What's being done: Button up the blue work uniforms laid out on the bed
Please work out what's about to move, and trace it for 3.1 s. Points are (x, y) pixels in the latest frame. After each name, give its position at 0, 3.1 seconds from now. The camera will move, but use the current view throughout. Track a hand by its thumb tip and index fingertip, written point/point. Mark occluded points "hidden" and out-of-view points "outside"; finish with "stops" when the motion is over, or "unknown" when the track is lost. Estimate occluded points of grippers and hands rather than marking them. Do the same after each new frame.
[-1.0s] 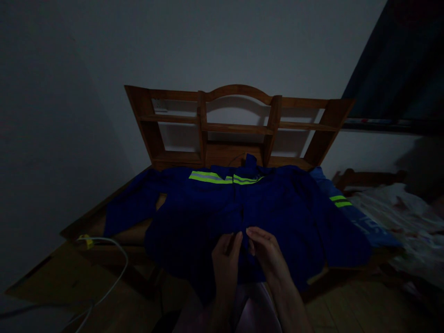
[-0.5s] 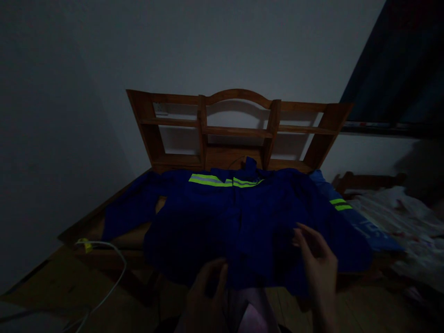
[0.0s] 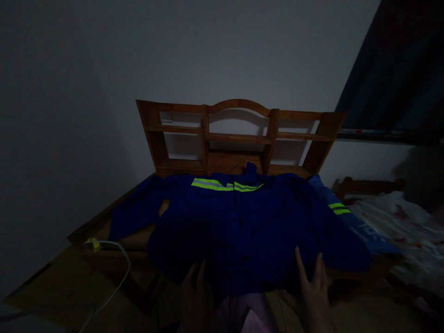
dark blue work jacket: (241, 229) (232, 226)
left hand: (205, 279)/(206, 263) (231, 222)/(235, 213)
right hand: (283, 278)/(300, 251) (292, 231)/(293, 218)

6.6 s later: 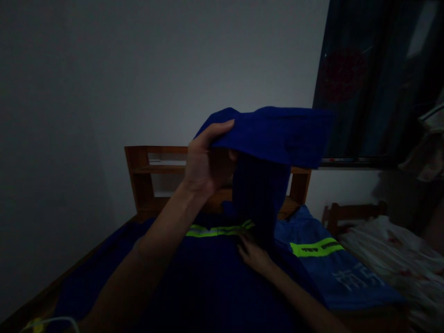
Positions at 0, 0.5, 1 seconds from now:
dark blue work jacket: (219, 273) (216, 266) (215, 263)

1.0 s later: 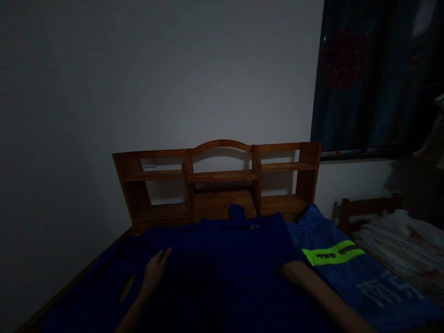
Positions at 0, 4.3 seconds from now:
dark blue work jacket: (219, 279) (216, 305)
left hand: (171, 249)/(167, 250) (167, 274)/(171, 263)
right hand: (278, 260)/(278, 262) (270, 225)/(272, 221)

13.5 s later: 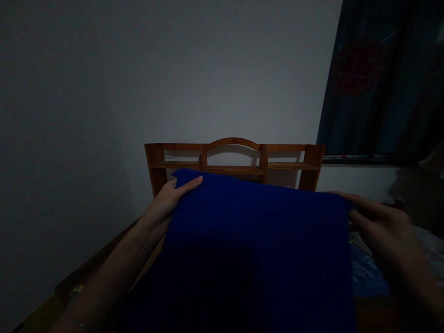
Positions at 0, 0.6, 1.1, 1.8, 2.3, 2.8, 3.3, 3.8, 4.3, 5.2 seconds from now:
dark blue work jacket: (253, 254) (227, 213) (231, 247) (230, 253) (230, 253) (230, 253) (230, 253) (230, 253) (230, 253) (226, 257)
left hand: (201, 179)/(202, 181) (187, 232)/(186, 229) (197, 234)/(196, 223) (225, 223)/(220, 217) (222, 216)/(214, 207) (230, 226)/(230, 221) (230, 226)/(230, 221) unknown

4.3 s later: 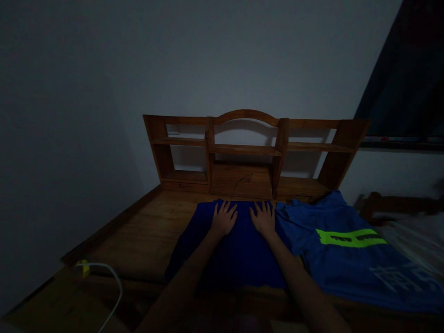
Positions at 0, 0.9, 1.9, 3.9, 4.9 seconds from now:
dark blue work jacket: (237, 242) (233, 248) (353, 255) (344, 248) (344, 248)
left hand: (237, 213)/(238, 205) (169, 292)/(198, 269) (361, 177)/(363, 160) unknown
right hand: (250, 209)/(255, 203) (284, 304)/(261, 270) (438, 278)/(425, 268) (310, 262)/(307, 240) (336, 229)/(332, 238)

